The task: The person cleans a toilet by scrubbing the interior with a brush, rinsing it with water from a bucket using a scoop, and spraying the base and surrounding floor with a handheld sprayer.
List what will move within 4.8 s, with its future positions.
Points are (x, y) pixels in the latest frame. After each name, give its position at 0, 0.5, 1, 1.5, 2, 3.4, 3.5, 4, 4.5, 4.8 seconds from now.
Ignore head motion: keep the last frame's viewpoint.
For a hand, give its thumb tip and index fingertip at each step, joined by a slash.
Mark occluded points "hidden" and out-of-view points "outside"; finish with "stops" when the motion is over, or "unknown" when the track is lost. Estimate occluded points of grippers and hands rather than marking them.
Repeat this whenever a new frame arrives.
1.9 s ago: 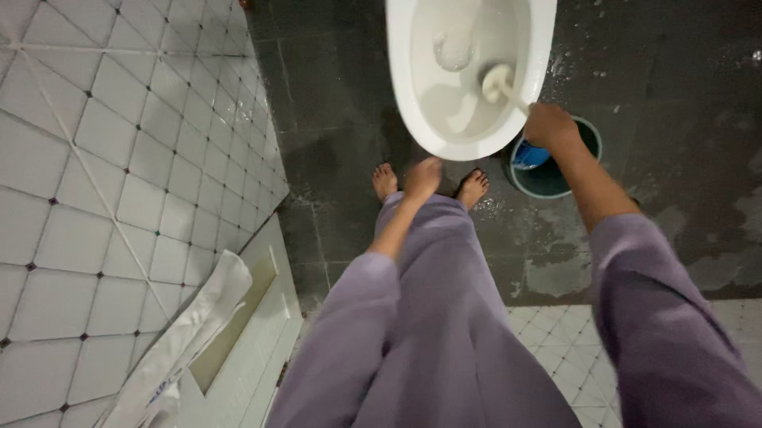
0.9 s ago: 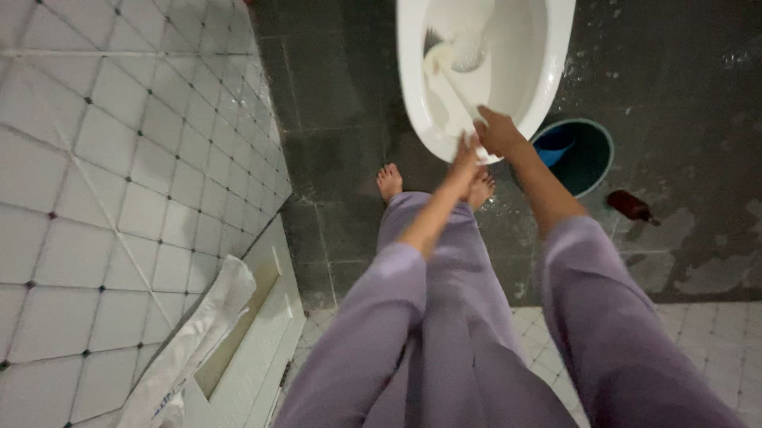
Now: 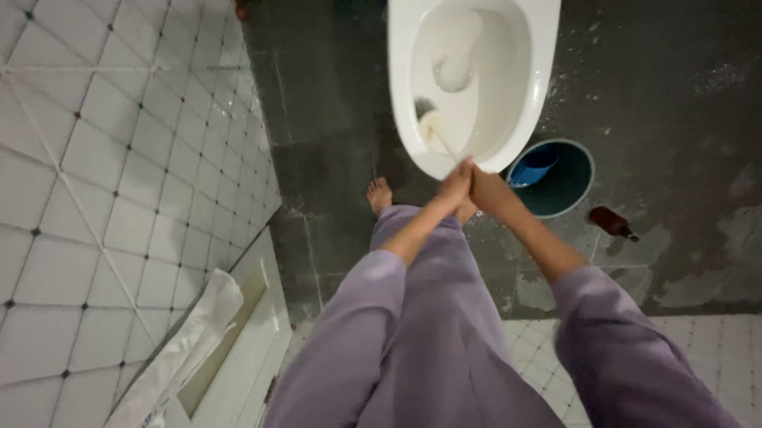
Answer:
white toilet brush: (445, 144) (433, 105) (436, 78) (426, 94) (444, 85) (516, 69) (513, 59) (517, 47) (521, 34) hidden
left hand: (470, 157)/(471, 153) (453, 120)/(454, 117) (449, 89)/(453, 102) (444, 109)/(443, 94) (444, 94)/(459, 109) (450, 119)/(458, 115) (443, 142)/(450, 139) (442, 176)/(450, 174) (414, 203)/(416, 201) (414, 200)/(418, 200)
right hand: (470, 182)/(471, 172) (451, 149)/(454, 135) (444, 128)/(451, 106) (446, 134)/(449, 119) (441, 130)/(449, 114) (524, 83)/(526, 89) (518, 77)/(514, 82) (532, 72)/(539, 66) (548, 67)/(557, 59) (556, 72)/(565, 64)

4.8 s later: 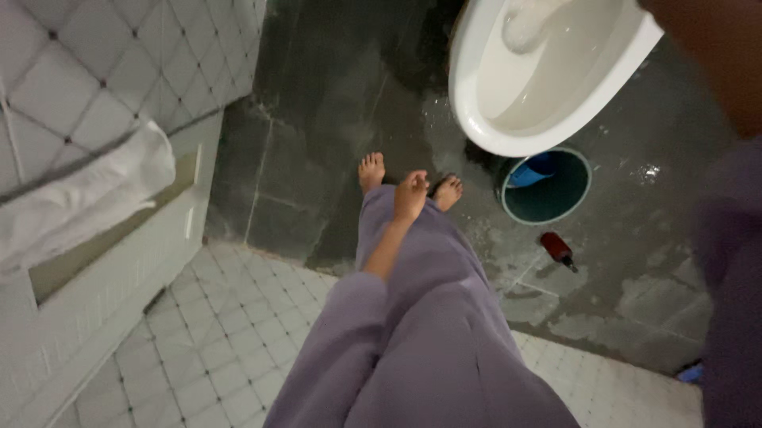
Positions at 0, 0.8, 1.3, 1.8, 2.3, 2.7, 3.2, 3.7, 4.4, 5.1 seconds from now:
white toilet brush: hidden hidden (541, 51) (478, 58) (469, 52) outside outside (533, 97) outside outside
left hand: (423, 173)/(424, 173) (424, 172)/(425, 171) (447, 157)/(450, 155) (507, 76)/(486, 69) (476, 85)/(488, 84) outside outside/(534, 6) (548, 112)/(559, 117) outside/(637, 12) outside
right hand: (621, 63)/(631, 56) (584, 61)/(593, 53) (578, 41)/(586, 30) (492, 137)/(491, 115) (490, 62)/(498, 27) (469, 61)/(481, 23) (497, 37)/(502, 9) (509, 147)/(514, 130) outside outside

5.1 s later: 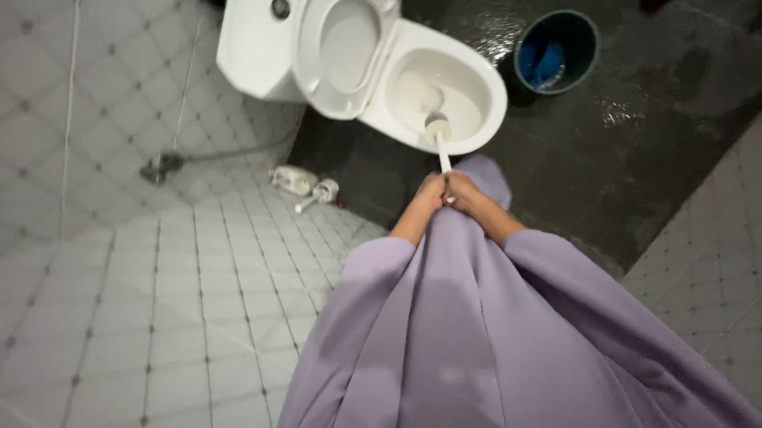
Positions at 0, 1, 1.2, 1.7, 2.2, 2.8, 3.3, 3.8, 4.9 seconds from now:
white toilet brush: (443, 151) (454, 124) (454, 122) (446, 120) (441, 92) (445, 103) (439, 114) (444, 96) (444, 82)
left hand: (454, 162)/(460, 167) (445, 141)/(442, 142) (437, 142)/(437, 147) (419, 126)/(417, 128) (409, 106)/(409, 112) (407, 112)/(404, 123) (405, 110)/(400, 125) (417, 102)/(413, 120) (420, 94)/(415, 110)
right hand: (444, 172)/(437, 175) (435, 133)/(425, 129) (434, 122)/(425, 126) (430, 109)/(424, 108) (430, 93)/(426, 102) (427, 104)/(422, 112) (426, 113)/(418, 118) (436, 94)/(431, 101) (441, 76)/(431, 85)

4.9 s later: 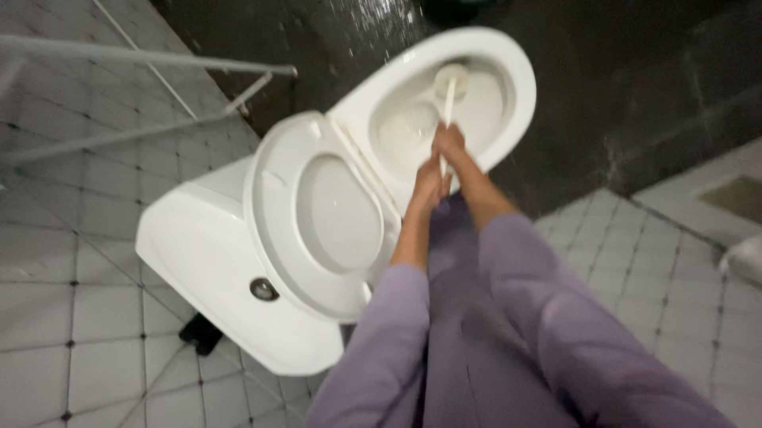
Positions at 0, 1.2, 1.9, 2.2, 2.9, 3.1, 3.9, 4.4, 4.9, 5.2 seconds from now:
white toilet brush: (449, 107) (472, 110) (463, 122) (491, 102) (424, 151) (438, 180) (492, 170) (494, 165) (473, 159) (485, 120)
left hand: (436, 148)/(446, 167) (459, 157)/(474, 163) (499, 161)/(526, 163) (497, 156)/(513, 154) (472, 179)/(479, 165) (498, 177)/(502, 158) (506, 132)/(508, 114) (533, 127)/(534, 111) (521, 161)/(547, 156) (535, 144)/(530, 141)
right hand: (440, 106)/(437, 124) (459, 124)/(464, 131) (470, 142)/(481, 136) (484, 123)/(493, 119) (440, 163)/(445, 161) (444, 176)/(449, 163) (505, 153)/(499, 142) (516, 150)/(510, 138) (525, 165)/(516, 160) (515, 146)/(507, 130)

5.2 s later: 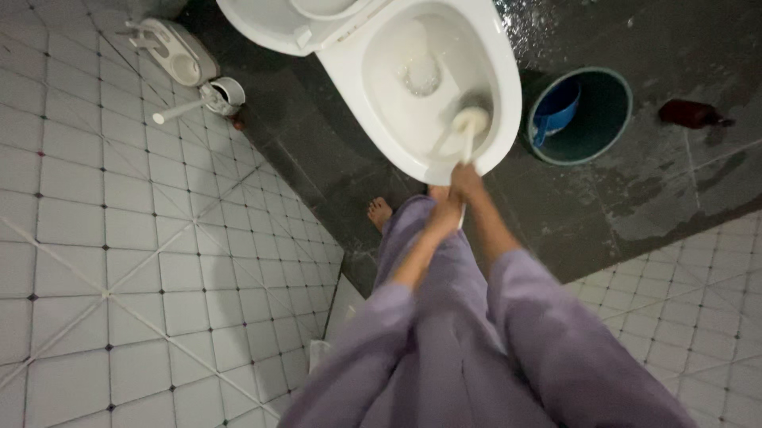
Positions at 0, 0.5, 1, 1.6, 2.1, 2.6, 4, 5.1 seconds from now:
white toilet brush: (468, 145) (467, 164) (465, 164) (463, 153) (467, 155) (470, 132) (435, 165) (391, 190)
left hand: (462, 192)/(457, 188) (453, 216)/(448, 200) (458, 215)/(452, 206) (458, 198)/(455, 210) (454, 189)/(452, 214) (476, 170)/(482, 181) (461, 203)/(477, 192) (57, 162)/(87, 170)
right hand: (446, 179)/(455, 168) (453, 165)/(456, 171) (456, 173)/(454, 183) (454, 157)/(444, 173) (459, 160)/(448, 165) (460, 144)/(463, 147) (449, 178)/(456, 173) (383, 189)/(378, 187)

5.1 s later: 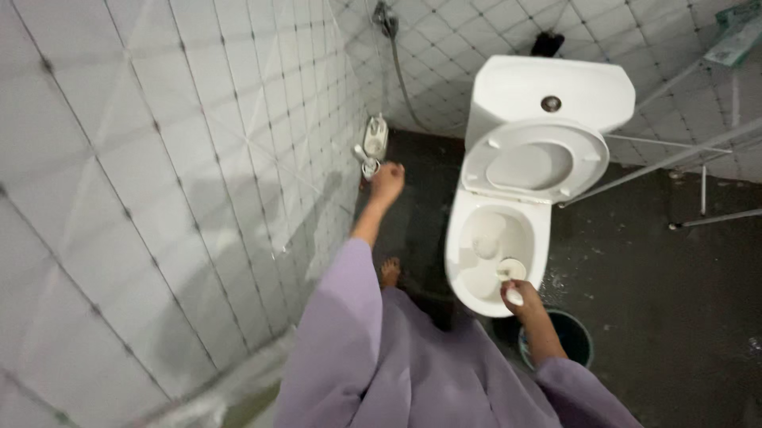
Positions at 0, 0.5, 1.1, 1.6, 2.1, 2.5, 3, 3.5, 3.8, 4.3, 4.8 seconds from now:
white toilet brush: (511, 277) (489, 234) (460, 237) (466, 245) (468, 247) (479, 240) (492, 256) (488, 251) (490, 255) (489, 243) (485, 227)
chrome handheld sprayer with hose: (385, 19) (385, 19) outside outside outside (417, 121) (441, 185) (440, 185) (441, 184) (454, 187) (454, 188)
left hand: (404, 163)/(399, 172) (352, 20)/(338, 8) outside (356, 10)/outside (358, 7)/outside (415, 142)/(421, 131) (457, 200)/(452, 189) (460, 192)/(452, 192) (464, 186)/(457, 187) (478, 193)/(471, 195) (481, 191)/(474, 193)
right hand: (508, 274)/(504, 273) (483, 241)/(480, 245) (454, 243)/(453, 245) (456, 252)/(459, 250) (458, 252)/(461, 253) (472, 244)/(469, 245) (487, 267)/(485, 267) (484, 274)/(483, 264) (480, 283)/(494, 264) (477, 276)/(491, 258) (475, 251)/(482, 246)

